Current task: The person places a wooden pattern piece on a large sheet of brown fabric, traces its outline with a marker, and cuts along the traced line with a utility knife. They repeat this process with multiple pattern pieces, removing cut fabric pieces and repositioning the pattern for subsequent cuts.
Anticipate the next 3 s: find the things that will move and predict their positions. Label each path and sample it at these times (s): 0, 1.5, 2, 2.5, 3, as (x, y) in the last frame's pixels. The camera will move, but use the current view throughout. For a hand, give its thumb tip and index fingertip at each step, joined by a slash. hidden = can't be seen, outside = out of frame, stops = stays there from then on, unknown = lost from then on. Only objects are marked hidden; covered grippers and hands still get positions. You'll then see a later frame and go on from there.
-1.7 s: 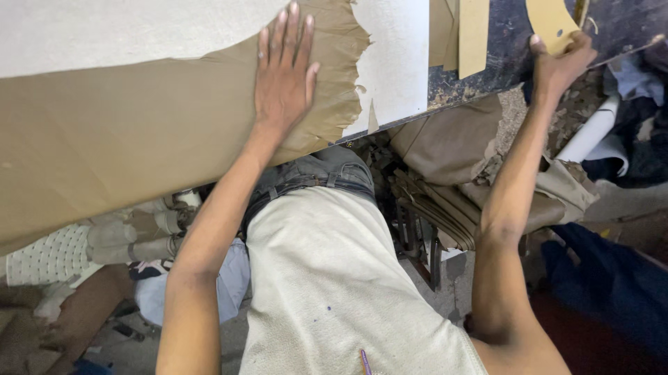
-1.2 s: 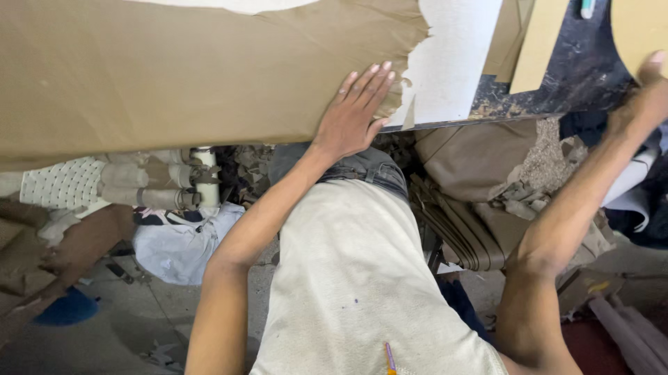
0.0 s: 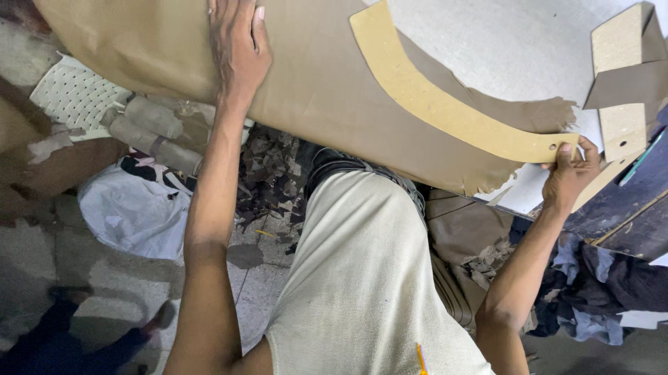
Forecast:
curved yellow pattern piece: (428, 104) (347, 71) (445, 109) (446, 107) (441, 104)
right hand: (566, 139)/(572, 132) (478, 164)/(489, 147) (503, 141)/(524, 124) (495, 143)/(507, 124) (498, 142)/(509, 122)

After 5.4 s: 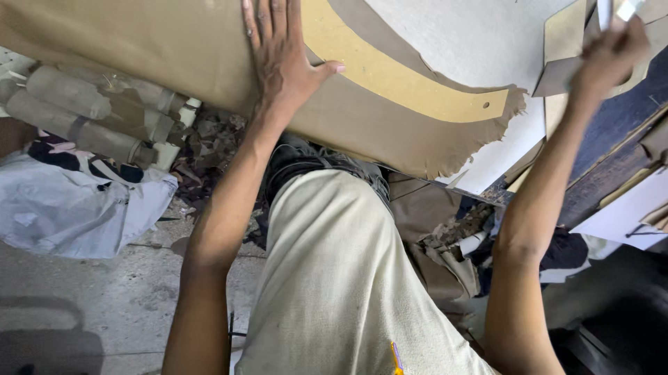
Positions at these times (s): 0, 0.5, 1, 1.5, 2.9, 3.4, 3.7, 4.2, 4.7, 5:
teal utility knife: (626, 10) hidden hidden hidden hidden hidden hidden (526, 175) (464, 69) (476, 54)
left hand: (346, 63)/outside (363, 75)/outside (369, 82)/(321, 4) (342, 73)/(323, 13) (406, 128)/(415, 97) (438, 135)/(471, 101) (438, 135)/(470, 103) (438, 128)/(470, 99) (440, 127)/(462, 95) (433, 129)/(461, 93)

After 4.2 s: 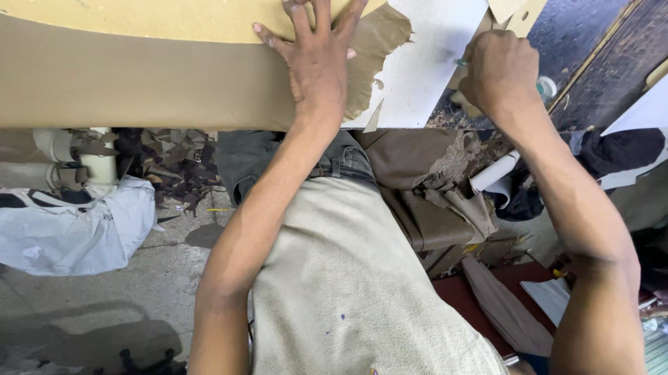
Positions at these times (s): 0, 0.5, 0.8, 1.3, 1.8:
teal utility knife: (503, 75) outside outside outside hidden
left hand: (348, 46)/outside (348, 43)/outside (335, 50)/outside (200, 20)/outside outside
right hand: (457, 66)/(478, 57) outside outside outside outside

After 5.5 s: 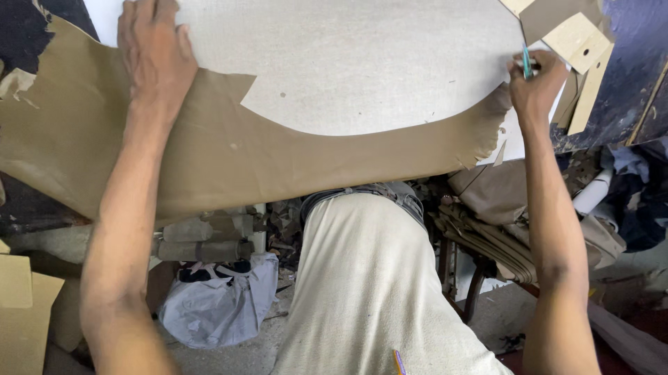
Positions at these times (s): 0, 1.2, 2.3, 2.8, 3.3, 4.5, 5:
large brown leather sheet: (219, 146) (310, 150) (351, 144) (265, 161) stops
curved yellow pattern piece: hidden hidden hidden hidden hidden (374, 86) (400, 65)
teal utility knife: (526, 63) (516, 104) (524, 101) (490, 31) outside (455, 134) (417, 150)
left hand: (177, 22)/(169, 6) (230, 102)/(185, 73) (505, 134)/(497, 94) (348, 121)/(325, 91) (220, 145)/(178, 132) (335, 106)/(323, 64) (302, 154)/(299, 118)
right hand: (511, 63)/(515, 59) (508, 87)/(514, 101) (517, 90)/(517, 84) (486, 16)/(490, 2) outside (451, 116)/(449, 112) (422, 142)/(412, 121)

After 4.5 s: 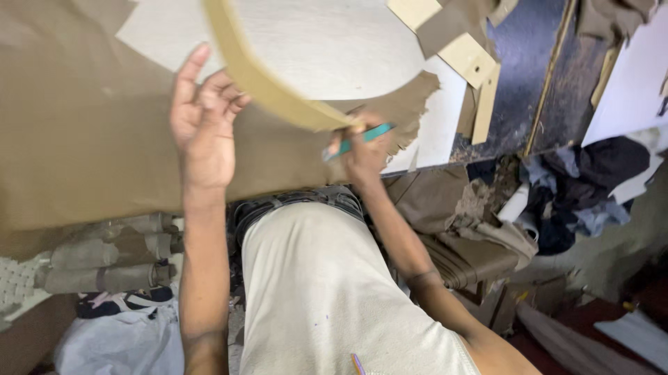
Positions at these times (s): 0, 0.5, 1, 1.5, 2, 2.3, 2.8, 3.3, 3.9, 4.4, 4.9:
curved yellow pattern piece: (261, 83) (260, 60) (320, 128) (323, 128) (326, 130) (324, 129) (322, 129) (296, 127) stops
teal utility knife: (360, 140) (336, 159) (410, 130) (406, 124) (412, 121) (406, 122) (413, 121) (221, 91) (345, 125) (387, 125) (433, 83)
left hand: (213, 100)/(204, 57) (192, 156)/(188, 116) (249, 126)/(279, 116) (149, 137)/(144, 96) (155, 131)/(163, 104) (145, 126)/(153, 101) (164, 133)/(164, 100) (276, 133)/(214, 110) (297, 144)/(218, 115) (327, 150)/(322, 119) (308, 134)/(304, 114)
right hand: (354, 122)/(353, 119) (341, 152)/(329, 131) (406, 127)/(407, 112) (390, 123)/(402, 103) (395, 119)/(407, 103) (390, 117)/(403, 120) (401, 117)/(409, 112) (229, 99)/(222, 79) (342, 134)/(322, 110) (373, 138)/(359, 116) (429, 90)/(421, 81)

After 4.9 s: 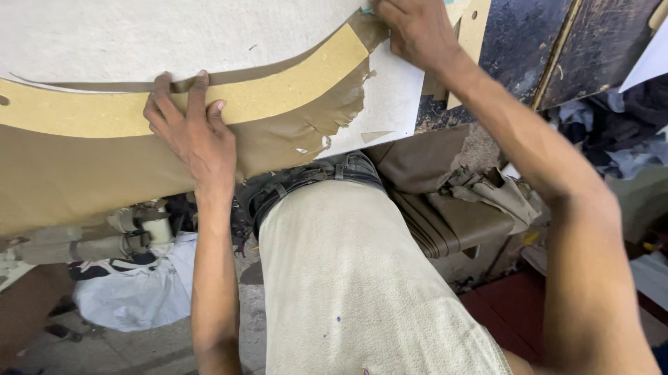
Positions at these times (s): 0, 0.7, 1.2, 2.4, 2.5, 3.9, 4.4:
teal utility knife: (402, 7) (359, 76) (339, 33) (367, 54) (395, 74) hidden outside
thin brown leather offcut strip: (224, 76) (289, 49) (318, 53) (317, 64) (317, 61) hidden outside
left hand: (219, 105)/(206, 78) (280, 40)/(285, 17) (314, 76)/(333, 43) (316, 60)/(314, 19) (330, 65)/(332, 31) (163, 116)/(61, 100) (156, 121)/(45, 105)
right hand: (398, 19)/(382, 7) (357, 78)/(357, 61) (350, 56)/(346, 27) (373, 64)/(370, 51) (388, 74)/(390, 56) unknown

